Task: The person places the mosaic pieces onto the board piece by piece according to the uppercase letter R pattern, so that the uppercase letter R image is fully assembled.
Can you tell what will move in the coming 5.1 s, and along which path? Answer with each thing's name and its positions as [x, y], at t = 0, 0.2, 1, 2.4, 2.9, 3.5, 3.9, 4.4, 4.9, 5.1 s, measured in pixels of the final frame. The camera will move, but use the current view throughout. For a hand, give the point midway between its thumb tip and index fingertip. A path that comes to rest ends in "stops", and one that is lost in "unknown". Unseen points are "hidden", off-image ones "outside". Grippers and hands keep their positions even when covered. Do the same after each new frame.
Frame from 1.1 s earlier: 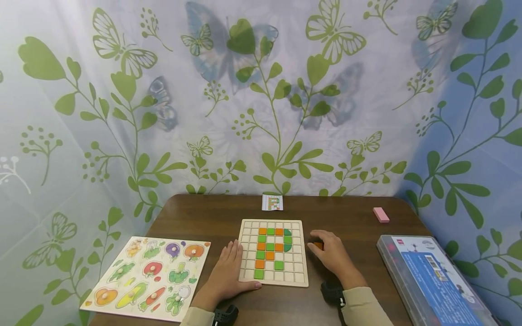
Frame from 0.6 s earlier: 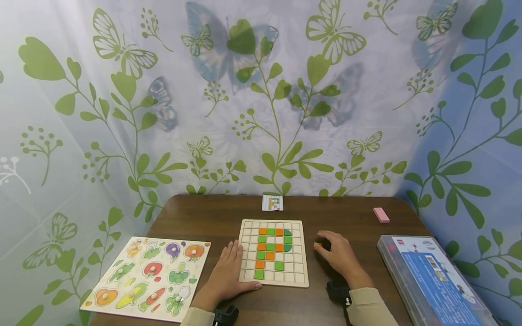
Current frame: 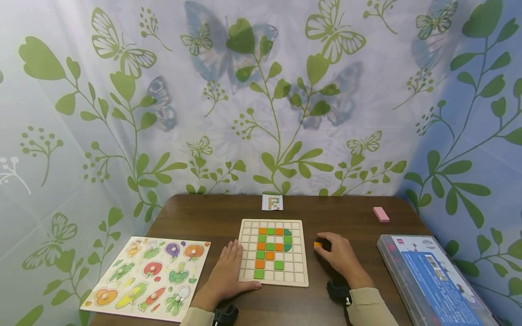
orange square mosaic tile: [317, 244] [317, 244] [318, 245] [316, 247] [312, 250] [302, 256] [293, 268] [289, 274] stops
right hand: [321, 242] [321, 243] [321, 245] [319, 249] [315, 251] [304, 259] [296, 269] [291, 278] stops

